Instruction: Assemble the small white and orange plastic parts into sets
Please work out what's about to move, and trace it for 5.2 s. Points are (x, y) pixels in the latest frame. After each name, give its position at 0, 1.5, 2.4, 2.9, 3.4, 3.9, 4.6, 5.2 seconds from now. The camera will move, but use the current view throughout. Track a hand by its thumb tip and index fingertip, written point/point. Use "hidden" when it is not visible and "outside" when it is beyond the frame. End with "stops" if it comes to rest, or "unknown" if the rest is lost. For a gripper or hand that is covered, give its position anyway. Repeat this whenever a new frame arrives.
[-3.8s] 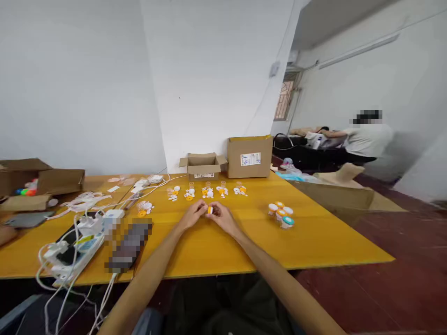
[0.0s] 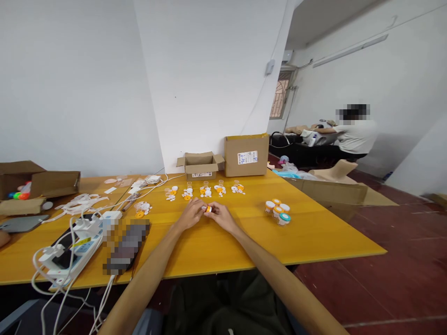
orange plastic cap: (208, 209) (208, 209) (209, 209) (209, 208) (209, 209) (209, 210) (204, 216) (203, 218)
left hand: (206, 208)/(209, 213) (207, 208)/(210, 211) (207, 207)/(209, 211) (208, 207)/(210, 210) (207, 207)/(210, 210) (206, 206)/(209, 209) (202, 202)/(205, 202) (207, 205)/(209, 206)
right hand: (203, 215)/(204, 210) (203, 214)/(206, 212) (204, 213)/(205, 211) (204, 213)/(205, 211) (203, 214)/(205, 211) (203, 214)/(205, 210) (200, 222)/(202, 216) (206, 206)/(205, 208)

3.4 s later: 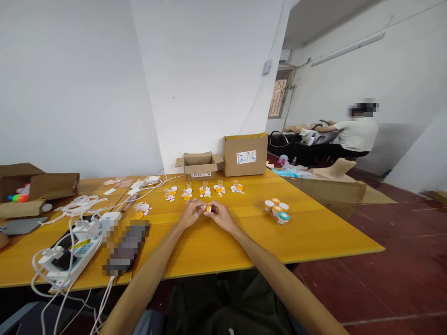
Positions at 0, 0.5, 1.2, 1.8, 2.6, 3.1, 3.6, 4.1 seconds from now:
orange plastic cap: (208, 208) (208, 209) (203, 215) stops
left hand: (206, 207)/(210, 210) (206, 206)/(209, 209) (201, 202)/(204, 202) (206, 205)/(208, 206) (207, 209)/(210, 206) (207, 209)/(209, 207) (204, 208)/(208, 207) (202, 208)/(205, 210)
right hand: (202, 213)/(205, 211) (202, 214)/(205, 210) (199, 222)/(202, 216) (206, 206)/(205, 208) (208, 203)/(210, 213) (207, 203)/(210, 214) (211, 199)/(210, 212) (207, 205)/(208, 212)

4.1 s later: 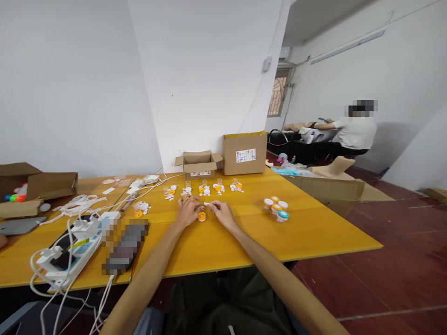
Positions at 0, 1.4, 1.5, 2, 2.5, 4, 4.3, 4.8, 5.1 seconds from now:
right hand: (207, 204)/(207, 211) (206, 204)/(203, 208) (206, 204)/(205, 210) (206, 204)/(208, 213) (207, 200)/(208, 213) (198, 218)/(198, 215) (199, 220)/(197, 215) (199, 219)/(196, 214) (200, 213)/(199, 210)

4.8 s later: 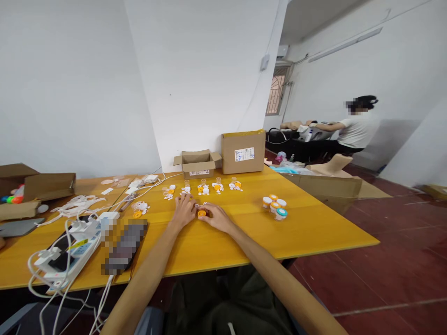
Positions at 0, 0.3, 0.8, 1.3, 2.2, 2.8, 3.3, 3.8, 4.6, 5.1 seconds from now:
orange plastic cap: (202, 214) (204, 210) (204, 206) (205, 205) (205, 204) (212, 200) (212, 202) (213, 203) hidden hidden
left hand: (195, 206)/(196, 208) (196, 207)/(197, 208) (202, 212)/(203, 206) (201, 210)/(204, 208) (211, 210)/(204, 207) (210, 213)/(204, 205) (210, 214)/(206, 206) stops
right hand: (198, 218)/(195, 213) (199, 212)/(198, 210) (201, 209)/(202, 205) (200, 209)/(202, 204) (202, 207)/(203, 203) (207, 203)/(206, 199) (212, 206)/(212, 207) (205, 206)/(205, 206) stops

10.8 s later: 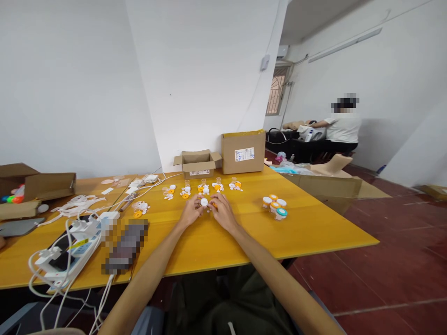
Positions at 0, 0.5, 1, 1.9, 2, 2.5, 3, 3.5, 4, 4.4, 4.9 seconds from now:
round white plastic disc: (204, 202) (206, 204) (205, 202) (209, 199) (211, 197) (210, 199) (213, 198) (210, 202) (209, 203) (215, 201) (211, 201)
left hand: (209, 206)/(205, 201) (210, 210)/(207, 203) (209, 205)/(208, 203) (211, 207)/(206, 209) (212, 209)/(206, 211) (211, 211)/(207, 216) (208, 204)/(206, 209) (204, 202)/(205, 202) (201, 203)/(203, 206) (200, 210)/(204, 213) (200, 212)/(204, 216)

